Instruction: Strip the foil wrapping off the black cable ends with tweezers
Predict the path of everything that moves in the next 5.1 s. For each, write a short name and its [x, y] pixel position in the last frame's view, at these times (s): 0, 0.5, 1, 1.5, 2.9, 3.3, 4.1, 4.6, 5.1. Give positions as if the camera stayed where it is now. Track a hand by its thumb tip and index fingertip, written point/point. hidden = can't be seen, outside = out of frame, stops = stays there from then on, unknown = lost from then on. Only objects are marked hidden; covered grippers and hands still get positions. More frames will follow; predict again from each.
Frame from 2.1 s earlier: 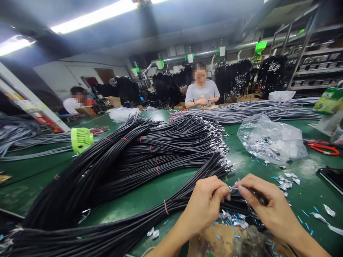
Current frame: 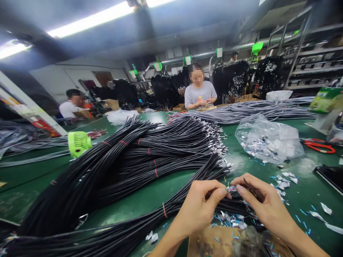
black tweezer-style snips: [253, 192] [258, 193] [255, 194] [258, 199] [255, 202] [255, 201] [257, 198] [245, 185] [251, 190]
black cable with foil-wrapped end: [226, 189] [228, 194] [228, 195] [225, 184] [227, 187] [226, 186] [229, 191] [227, 190] [231, 197]
left hand: [226, 188]/[229, 202] [231, 200]/[231, 202] [229, 197]/[229, 201] [222, 186]/[228, 185] [222, 191]/[228, 186] [218, 189]/[224, 187] [227, 191]/[231, 202] [229, 191]/[229, 194] [229, 189]/[230, 208]
right hand: [237, 188]/[232, 189] [235, 191]/[232, 195] [234, 190]/[231, 194] [236, 193]/[231, 174] [234, 192]/[226, 183] [235, 192]/[228, 182] [234, 194]/[237, 197] [232, 187]/[234, 197] [235, 191]/[237, 199]

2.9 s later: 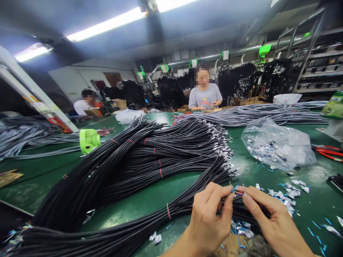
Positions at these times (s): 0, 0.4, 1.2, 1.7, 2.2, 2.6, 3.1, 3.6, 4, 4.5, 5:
black tweezer-style snips: [263, 209] [263, 209] [265, 205] [252, 191] [260, 197] [257, 193] [263, 196] [270, 207] [269, 212] [268, 212] [273, 219]
black cable with foil-wrapped end: [233, 192] [232, 191] [235, 196] [234, 195] [237, 202] [238, 202] [235, 198] [234, 197] [234, 195] [234, 195] [232, 191]
left hand: [229, 196]/[234, 191] [224, 194]/[230, 192] [233, 196]/[237, 208] [235, 196]/[235, 199] [235, 194]/[236, 215] [236, 195]/[237, 214] [236, 191]/[236, 213] [236, 189]/[234, 213] [234, 188]/[234, 212] [235, 188]/[234, 211] [232, 185]/[233, 203]
right hand: [241, 198]/[232, 188] [241, 198]/[234, 187] [241, 200]/[244, 203] [239, 193]/[240, 203] [243, 197]/[243, 205] [240, 193]/[239, 203] [250, 186]/[244, 189] [247, 201]/[238, 198] [249, 203]/[240, 197] [248, 202]/[239, 192] [251, 205]/[242, 190]

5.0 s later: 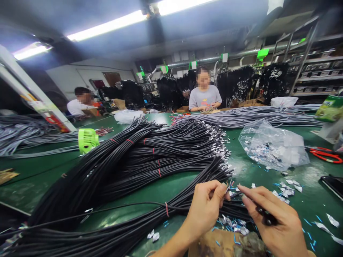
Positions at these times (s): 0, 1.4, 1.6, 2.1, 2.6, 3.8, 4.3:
black tweezer-style snips: [266, 215] [260, 206] [260, 205] [260, 205] [262, 187] [260, 202] [261, 208]
black cable with foil-wrapped end: [228, 189] [232, 195] [233, 195] [237, 195] [215, 179] hidden hidden
left hand: [228, 184]/[229, 202] [230, 191]/[231, 210] [231, 194]/[233, 201] [232, 201]/[243, 211] [211, 182]/[215, 178] [227, 188]/[228, 189] [221, 191]/[229, 196]
right hand: [246, 203]/[237, 188] [240, 199]/[236, 199] [240, 198]/[236, 199] [247, 194]/[241, 194] [252, 182]/[241, 172] [244, 195]/[237, 181] [239, 199]/[230, 190]

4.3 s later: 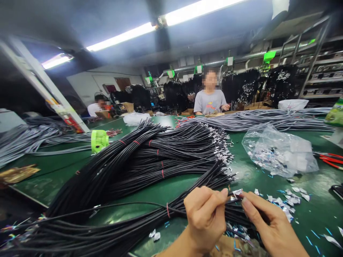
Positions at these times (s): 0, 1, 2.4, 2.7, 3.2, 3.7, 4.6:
black tweezer-style snips: [263, 215] [267, 212] [273, 219] [270, 219] [278, 214] [259, 236] [262, 216]
black cable with foil-wrapped end: [230, 194] [231, 197] [238, 203] [239, 207] [242, 209] [240, 204] [239, 204]
left hand: [221, 194]/[229, 199] [229, 197]/[232, 204] [240, 206]/[240, 208] [239, 207]/[243, 215] [243, 214]/[244, 222] [238, 211]/[248, 201] [238, 207]/[239, 211]
right hand: [240, 203]/[231, 194] [247, 210]/[242, 189] [251, 210]/[240, 198] [252, 211]/[241, 203] [255, 208]/[245, 196] [265, 222]/[244, 207] [251, 211]/[243, 212]

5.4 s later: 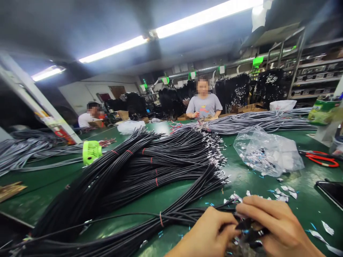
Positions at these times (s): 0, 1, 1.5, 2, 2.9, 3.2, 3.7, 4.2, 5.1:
black tweezer-style snips: [251, 228] [253, 212] [255, 219] [256, 218] [249, 216] [252, 214] [253, 218] [254, 218] [257, 209]
black cable with foil-wrapped end: [236, 223] [227, 200] [226, 204] [227, 204] [225, 205] [221, 201] [222, 203] [223, 203] [229, 207]
left hand: [241, 231]/[241, 244] [229, 201]/[230, 216] [232, 208]/[225, 216] [232, 204]/[227, 218] [220, 207]/[227, 195] [218, 204]/[222, 203] [217, 205]/[222, 208] [217, 205]/[222, 207] [228, 209]/[229, 223]
right hand: [265, 219]/[238, 210] [238, 207]/[230, 203] [241, 211]/[228, 205] [240, 211]/[233, 205] [229, 209]/[235, 222] [235, 205]/[226, 193] [233, 210]/[225, 202] [233, 210]/[226, 201] [234, 203]/[237, 211]

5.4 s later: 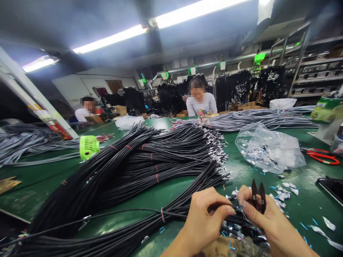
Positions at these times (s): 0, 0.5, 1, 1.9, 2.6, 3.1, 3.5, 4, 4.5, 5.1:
black tweezer-style snips: [258, 198] [293, 178] [266, 213] [259, 216] [258, 215] [259, 213] [265, 208] [263, 209] [253, 198] [251, 195]
black cable with foil-wrapped end: [234, 206] [229, 203] [232, 200] [224, 198] [225, 198] [225, 199] [230, 202] [230, 202] [232, 204] [232, 202]
left hand: [233, 207]/[233, 212] [228, 197]/[231, 216] [232, 202]/[232, 210] [224, 200]/[220, 207] [224, 201]/[220, 209] [224, 196]/[228, 214] [230, 205]/[227, 213] [228, 205]/[227, 213] [232, 205]/[231, 213] [230, 201]/[232, 209]
right hand: [238, 200]/[241, 210] [269, 173]/[267, 180] [245, 201]/[241, 198] [239, 205]/[226, 194] [236, 203]/[226, 195] [239, 203]/[232, 195] [239, 199]/[238, 206] [239, 200]/[238, 206] [238, 198]/[237, 206] [237, 197]/[236, 204]

